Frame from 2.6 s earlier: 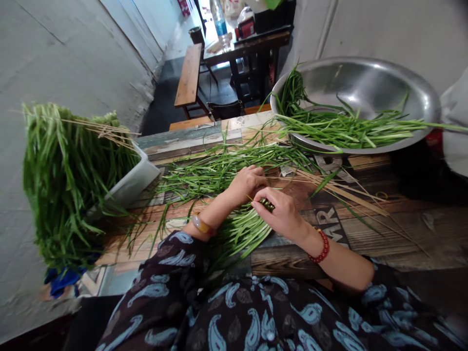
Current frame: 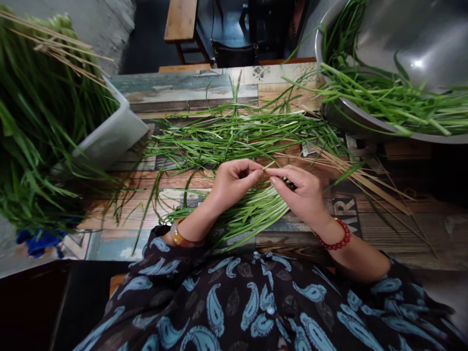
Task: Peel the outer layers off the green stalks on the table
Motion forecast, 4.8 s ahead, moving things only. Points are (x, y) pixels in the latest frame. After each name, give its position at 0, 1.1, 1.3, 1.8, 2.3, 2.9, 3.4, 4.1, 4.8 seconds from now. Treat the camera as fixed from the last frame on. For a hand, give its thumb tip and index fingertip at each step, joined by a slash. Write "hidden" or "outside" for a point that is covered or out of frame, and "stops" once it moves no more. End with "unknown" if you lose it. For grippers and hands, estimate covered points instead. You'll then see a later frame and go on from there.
bunch of green chives on a bamboo skewer: (252, 210) (250, 216) (249, 221) (235, 220) (239, 219) (236, 217) (237, 220) (251, 213) (249, 213)
single green chive stalk: (234, 195) (234, 207) hidden hidden hidden hidden hidden hidden hidden
single green chive stalk: hidden hidden hidden hidden hidden (188, 139) (184, 160) (231, 196) (230, 197)
left hand: (264, 172)/(265, 175) (266, 184)/(266, 191) (267, 186)/(269, 191) (169, 145)/(176, 144) (212, 135)/(217, 136) (208, 137)/(214, 137) (231, 133)/(223, 135) (271, 175)/(273, 168) (267, 174)/(261, 175)
right hand: (274, 178)/(263, 175) (273, 179)/(271, 179) (273, 180)/(274, 182) (271, 182)/(272, 183) (271, 180)/(272, 183) (271, 180)/(271, 183) (276, 179)/(275, 182) (278, 177)/(271, 174) (275, 177)/(273, 161)

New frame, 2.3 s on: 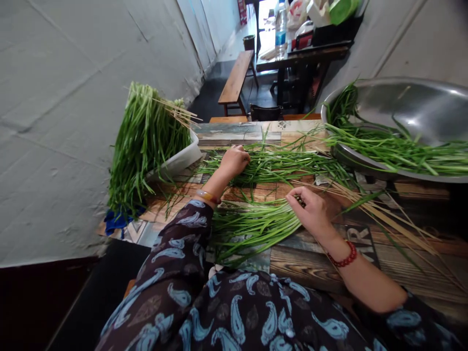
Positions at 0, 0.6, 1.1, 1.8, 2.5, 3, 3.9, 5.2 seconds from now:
bunch of green chives on a bamboo skewer: (260, 224) (258, 223) (259, 223) (270, 218) (269, 219) (271, 219) (272, 222) (273, 216)
single green chive stalk: hidden (229, 162) (231, 172) (257, 201) (256, 203) (258, 203) (260, 204) hidden
left hand: (246, 161)/(249, 162) (243, 162)/(247, 163) (263, 158)/(257, 160) (288, 189)/(291, 186) (286, 189)/(281, 191) (288, 188)/(283, 190) (283, 187)/(284, 191) (286, 189)/(288, 193)
right hand: (289, 196)/(289, 200) (289, 196)/(288, 199) (292, 194)/(292, 198) (294, 193)/(289, 190) (292, 193)/(291, 182) (292, 193)/(284, 190) (292, 193)/(289, 182) (305, 185)/(295, 186)

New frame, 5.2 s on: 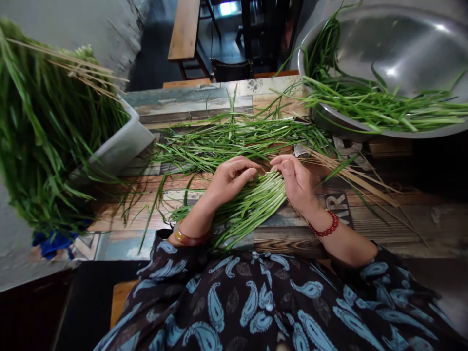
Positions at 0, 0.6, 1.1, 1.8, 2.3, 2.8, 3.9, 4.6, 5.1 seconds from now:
bunch of green chives on a bamboo skewer: (250, 205) (227, 203) (206, 226) (179, 247) (202, 229) (210, 214) (237, 210) (234, 210) (247, 201)
left hand: (262, 172)/(264, 175) (244, 149)/(233, 164) unknown
right hand: (283, 164)/(272, 166) (276, 175)/(266, 173) (298, 164)/(276, 160) unknown

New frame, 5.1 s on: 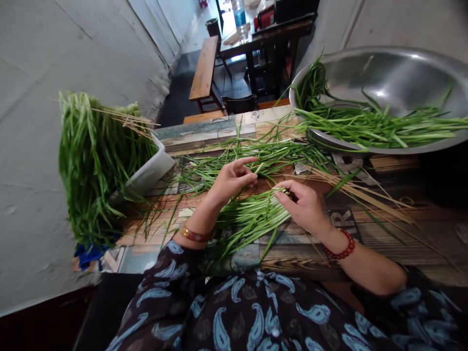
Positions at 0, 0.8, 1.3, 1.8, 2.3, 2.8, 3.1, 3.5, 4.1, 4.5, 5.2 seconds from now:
bunch of green chives on a bamboo skewer: (250, 216) (256, 214) (256, 214) (257, 215) (257, 215) (259, 217) (261, 218) (259, 210) (257, 220) stops
single green chive stalk: (230, 195) (243, 197) (243, 198) (244, 198) (245, 198) (246, 199) (246, 199) (249, 190) (244, 201) (246, 199) (246, 204)
left hand: (261, 176)/(259, 164) (270, 182)/(265, 177) (270, 183)/(266, 184) (271, 181)/(265, 184) (268, 181)/(264, 184) (265, 181)/(267, 185) (265, 183)/(269, 186) (256, 172)/(253, 162) (275, 186)/(271, 190) (275, 185)/(272, 191) (276, 187)/(272, 195)

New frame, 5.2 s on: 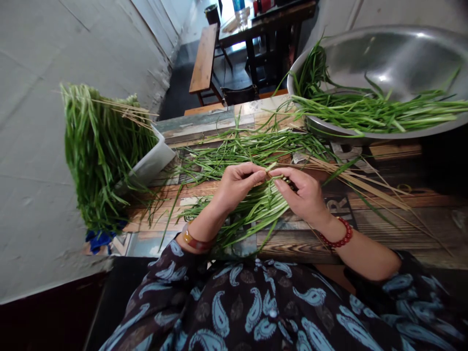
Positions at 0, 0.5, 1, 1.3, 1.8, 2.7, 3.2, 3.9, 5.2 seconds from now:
bunch of green chives on a bamboo skewer: (254, 208) (252, 209) (233, 193) (229, 202) (203, 216) (173, 240) (168, 242) (167, 241) (163, 120)
left hand: (270, 173)/(267, 182) (274, 183)/(273, 184) (240, 156)/(234, 165) (222, 162)/(227, 169) (162, 189)/(187, 179) (79, 214)/(153, 199) (92, 238)/(151, 196) (101, 219)/(142, 195) (137, 192)/(152, 170)
right hand: (277, 181)/(269, 176) (274, 181)/(276, 167) (281, 173)/(274, 170) (280, 167)/(271, 166) (249, 155)/(244, 154) (200, 181)/(199, 175) (189, 188)/(195, 185) (185, 187)/(193, 186) unknown

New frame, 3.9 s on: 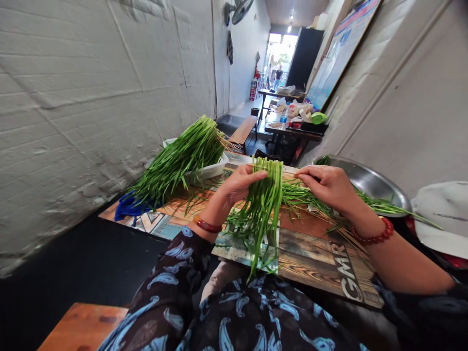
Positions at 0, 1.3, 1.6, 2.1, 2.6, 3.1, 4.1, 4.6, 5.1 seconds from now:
bunch of green chives on a bamboo skewer: (264, 203) (299, 152) (307, 146) (276, 215) (279, 231) (271, 223) (281, 218) stops
left hand: (269, 172)/(271, 174) (245, 175)/(242, 170) (250, 164)/(248, 157) (278, 208)/(280, 200) (280, 225)/(287, 223) (270, 191)/(269, 192) (275, 185)/(276, 188) (273, 192)/(273, 193) (283, 189)/(283, 186)
right hand: (300, 176)/(293, 180) (350, 136)/(339, 139) (369, 142)/(357, 146) (321, 218)/(315, 221) (309, 223)/(304, 227) (300, 216)/(300, 223) (303, 217)/(301, 217) stops

